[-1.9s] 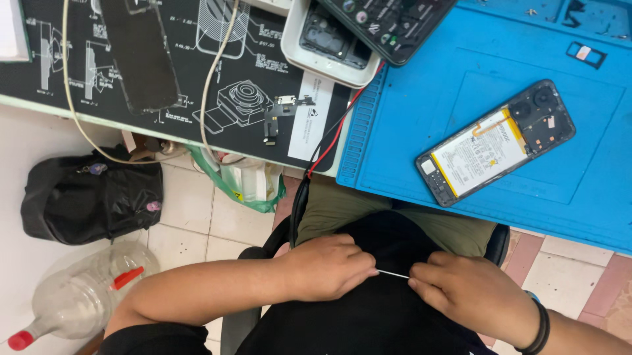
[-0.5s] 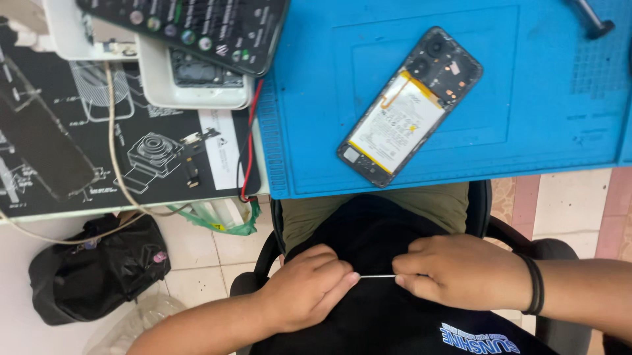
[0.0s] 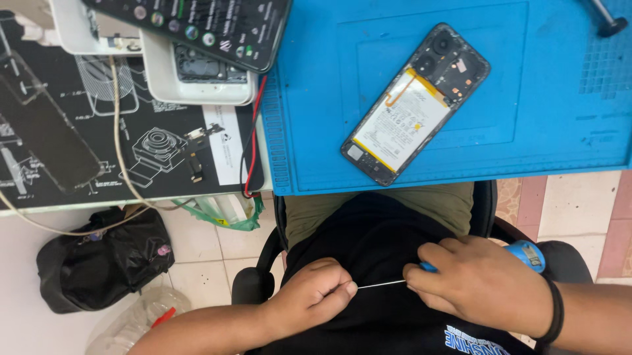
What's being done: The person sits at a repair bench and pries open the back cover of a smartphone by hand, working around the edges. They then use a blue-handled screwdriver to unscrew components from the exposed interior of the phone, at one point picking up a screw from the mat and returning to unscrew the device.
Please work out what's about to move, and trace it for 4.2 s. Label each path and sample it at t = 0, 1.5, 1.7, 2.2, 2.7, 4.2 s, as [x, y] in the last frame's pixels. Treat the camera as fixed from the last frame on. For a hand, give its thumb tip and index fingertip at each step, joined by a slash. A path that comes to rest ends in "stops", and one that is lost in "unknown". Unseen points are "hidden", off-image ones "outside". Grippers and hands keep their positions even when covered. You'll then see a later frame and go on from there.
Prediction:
blue-handled screwdriver: [420, 273] [433, 280] [440, 279] [399, 238] [404, 238] [400, 266]
left hand: [352, 292]/[343, 293] [361, 309]/[354, 308] [365, 312]/[356, 312] [350, 246]/[341, 242] [352, 245]/[339, 243] [367, 291]/[361, 276]
right hand: [416, 293]/[415, 277] [443, 303]/[438, 284] [451, 301]/[443, 281] [410, 250]/[416, 241] [409, 248]/[414, 239] [416, 285]/[419, 271]

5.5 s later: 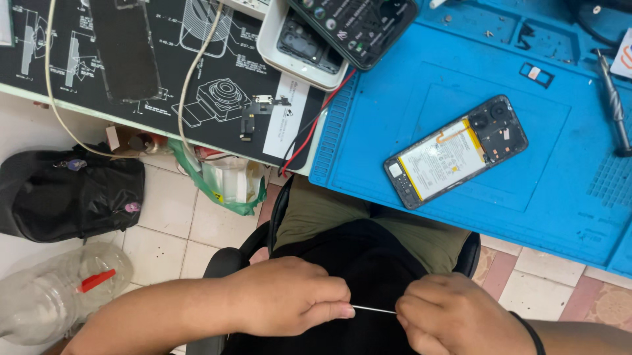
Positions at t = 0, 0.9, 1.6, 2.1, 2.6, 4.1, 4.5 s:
blue-handled screwdriver: [375, 310] [374, 304] [351, 271] [337, 272] [306, 289] [303, 284] [307, 270]
left hand: [346, 315]/[332, 310] [345, 306]/[336, 303] [343, 283]/[327, 272] [342, 281]/[327, 276] [332, 288]/[321, 295] [322, 284]/[314, 291] [330, 269]/[321, 274]
right hand: [409, 323]/[414, 318] [418, 309]/[416, 300] [409, 293]/[410, 291] [404, 289]/[404, 285] [392, 300]/[388, 290] [381, 295]/[368, 280] [370, 281]/[370, 263]

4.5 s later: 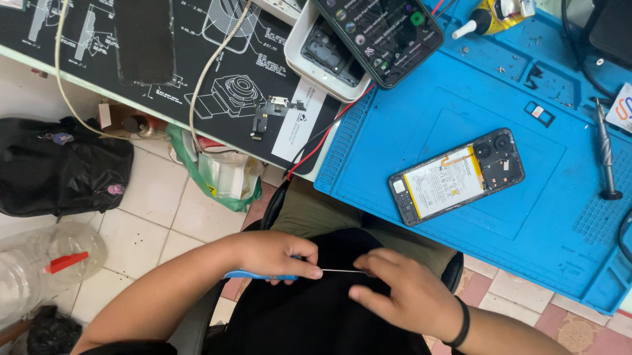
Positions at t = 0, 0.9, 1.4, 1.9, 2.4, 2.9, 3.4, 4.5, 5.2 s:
blue-handled screwdriver: [294, 274] [331, 305] [242, 261] [154, 229] [180, 226] [251, 263] [431, 304] [457, 293] [433, 286]
left hand: [318, 276]/[307, 279] [317, 314]/[299, 303] [245, 257]/[245, 263] [132, 208]/[148, 208] [167, 213]/[179, 213] [210, 252]/[215, 227] [300, 222]/[301, 224] [332, 265]/[331, 224] [394, 229]/[387, 161]
right hand: [357, 291]/[359, 273] [396, 325]/[404, 328] [381, 294]/[393, 287] [251, 188]/[248, 184] [250, 203]/[252, 199] [269, 293]/[263, 252] [428, 334]/[419, 281] [453, 324]/[463, 298] [429, 314]/[449, 290]

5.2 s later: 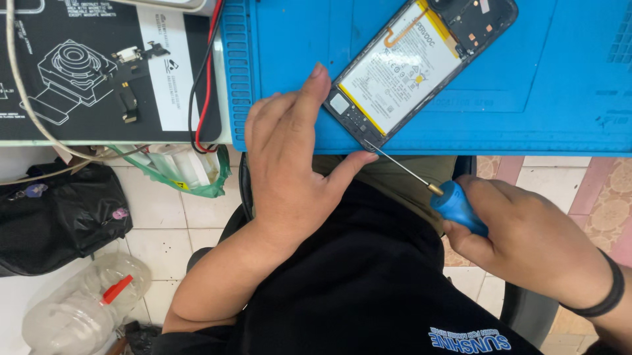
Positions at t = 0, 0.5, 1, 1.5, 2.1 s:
blue-handled screwdriver: [444, 196] [465, 198] [443, 197] [443, 194] [519, 172]
left hand: [369, 155]/[315, 76] [372, 155]/[324, 79] [371, 153]/[320, 75] [372, 152]/[320, 75] [347, 121]/outside
right hand: [447, 228]/[464, 194] [460, 232]/[472, 201] [443, 230]/[462, 197] [442, 228]/[461, 198] [518, 210]/[522, 153]

